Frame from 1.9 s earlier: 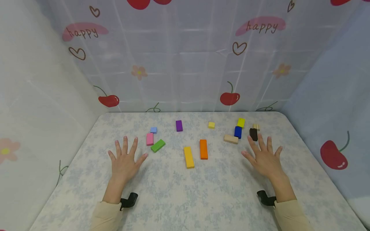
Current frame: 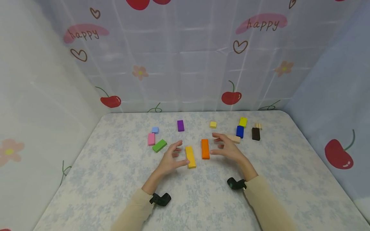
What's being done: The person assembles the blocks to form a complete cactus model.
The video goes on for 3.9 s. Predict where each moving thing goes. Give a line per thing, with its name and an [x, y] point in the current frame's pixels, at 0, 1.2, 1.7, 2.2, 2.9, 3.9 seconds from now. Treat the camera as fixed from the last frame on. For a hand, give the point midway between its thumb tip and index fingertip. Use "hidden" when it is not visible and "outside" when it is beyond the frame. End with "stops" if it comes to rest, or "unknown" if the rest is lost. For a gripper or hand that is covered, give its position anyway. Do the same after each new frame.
long golden-yellow block: [190, 157] [190, 157] [190, 157] [190, 157] [192, 164] [200, 187]
long orange block: [205, 149] [205, 149] [205, 149] [205, 149] [205, 148] [198, 155]
left hand: [186, 151] [190, 157] [190, 157] [190, 157] [191, 163] [200, 186]
right hand: [212, 142] [208, 148] [207, 149] [207, 149] [207, 148] [200, 153]

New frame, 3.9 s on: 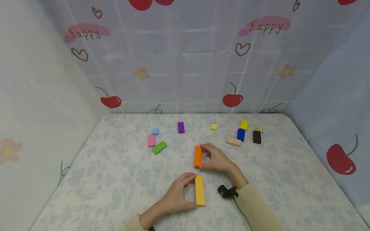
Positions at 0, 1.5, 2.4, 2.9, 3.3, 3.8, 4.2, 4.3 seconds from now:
left hand: [200, 189] [199, 189] [199, 188] [199, 188] [198, 188] [199, 178] stops

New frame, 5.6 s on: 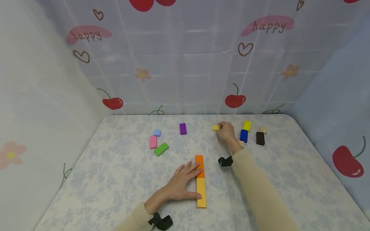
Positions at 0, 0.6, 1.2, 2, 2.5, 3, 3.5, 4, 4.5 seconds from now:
small pale yellow cube: [216, 128] [215, 128] [209, 130] [200, 147] [200, 151] stops
right hand: [220, 127] [220, 128] [213, 130] [204, 147] [203, 151] stops

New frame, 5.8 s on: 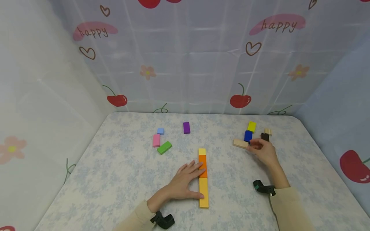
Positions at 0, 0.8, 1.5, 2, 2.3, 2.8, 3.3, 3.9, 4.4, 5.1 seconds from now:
natural wood rectangular block: [241, 144] [241, 144] [238, 145] [225, 149] [220, 156] [217, 160] [215, 160] stops
right hand: [250, 144] [249, 145] [246, 147] [233, 151] [229, 156] [225, 160] [224, 161] [223, 162] [222, 162] [230, 153]

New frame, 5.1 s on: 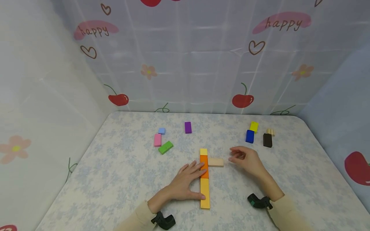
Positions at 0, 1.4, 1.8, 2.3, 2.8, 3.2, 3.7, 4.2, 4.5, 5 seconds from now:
dark blue block: [250, 136] [247, 135] [247, 135] [244, 135] [235, 139] [228, 144] [224, 148] [222, 151] stops
right hand: [231, 154] [252, 136] [252, 136] [249, 136] [239, 139] [233, 144] [229, 149] [226, 152] stops

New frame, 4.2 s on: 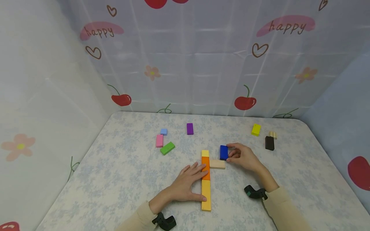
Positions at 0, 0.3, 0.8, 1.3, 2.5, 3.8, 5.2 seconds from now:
short lemon-yellow block: [256, 130] [256, 130] [256, 130] [256, 130] [256, 130] [253, 128] [239, 131]
right hand: [228, 153] [227, 154] [227, 154] [226, 154] [242, 140] [258, 128] [244, 132]

